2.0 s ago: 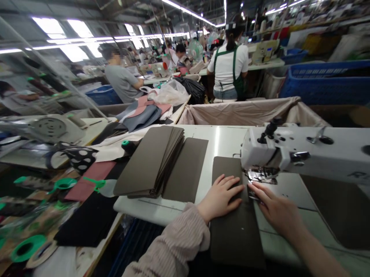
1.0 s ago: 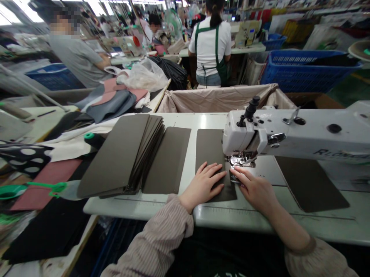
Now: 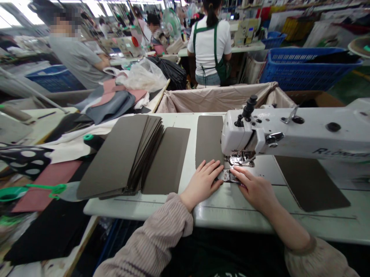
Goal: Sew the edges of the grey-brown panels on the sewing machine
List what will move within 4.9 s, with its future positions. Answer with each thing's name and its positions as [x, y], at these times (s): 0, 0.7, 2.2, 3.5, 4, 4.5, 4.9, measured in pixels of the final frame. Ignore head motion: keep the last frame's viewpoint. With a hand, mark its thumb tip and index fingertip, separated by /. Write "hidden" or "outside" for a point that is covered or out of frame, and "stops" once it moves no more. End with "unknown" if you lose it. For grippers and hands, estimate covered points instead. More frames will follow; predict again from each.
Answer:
grey-brown panel with beige back: [210, 143] [210, 138] [203, 194] [207, 199] [209, 199] [211, 201] [227, 201]
small thread snips: hidden hidden hidden [279, 246] [263, 242] [275, 238] [307, 235]
left hand: [224, 182]/[225, 167] [224, 175]/[225, 160] [216, 248]/[223, 217] [248, 231]/[252, 227] [253, 236]/[252, 237] [253, 273]/[235, 259] [188, 211]/[197, 204]
right hand: [241, 183]/[231, 170] [242, 183]/[232, 170] [243, 185]/[232, 172] [274, 246]/[272, 244] [263, 246]/[266, 252] [262, 239]/[263, 230] [292, 229]/[283, 224]

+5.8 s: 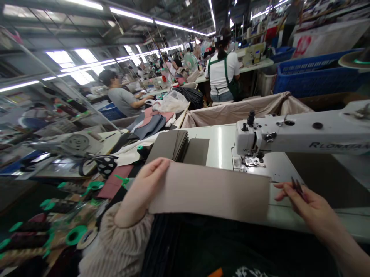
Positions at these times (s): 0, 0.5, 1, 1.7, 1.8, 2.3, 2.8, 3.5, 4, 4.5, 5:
grey-brown panel with beige back: [211, 192] [158, 156] stops
grey-brown panel with beige back: [330, 178] [327, 179] [315, 176] [231, 215] [233, 212] [236, 205] [235, 204] [234, 192] [233, 185] [232, 174] [230, 163]
left hand: [167, 161]/[170, 165] [168, 176]/[169, 166] [199, 175]/[201, 163] [234, 186]/[237, 172] [237, 182]/[239, 168] unknown
right hand: [285, 190]/[281, 192] [322, 203]/[321, 184] [304, 213]/[293, 206] [253, 179]/[244, 167] stops

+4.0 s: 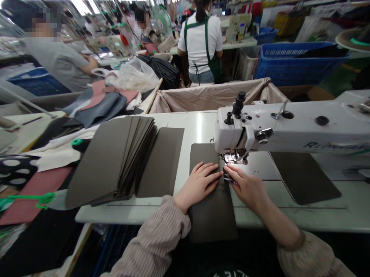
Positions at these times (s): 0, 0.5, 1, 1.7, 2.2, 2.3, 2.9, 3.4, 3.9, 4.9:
grey-brown panel with beige back: [211, 191] [210, 177] [208, 162] [206, 149] [203, 138] [204, 137] [203, 136] [203, 137] [203, 139] [210, 216]
left hand: [218, 182]/[224, 174] [217, 182]/[224, 174] [216, 181]/[224, 173] [216, 180]/[223, 172] [219, 175]/[221, 162] [219, 173]/[221, 160] [218, 170]/[221, 158] [215, 169]/[222, 159] [214, 166]/[217, 153] [159, 236]/[179, 228]
right hand: [235, 181]/[225, 167] [235, 181]/[225, 168] [235, 181]/[225, 168] [235, 181]/[225, 167] [236, 181]/[226, 168] [236, 181]/[226, 168] [235, 181]/[226, 169] [235, 181]/[226, 168] [236, 181]/[226, 168] [251, 238]/[237, 219]

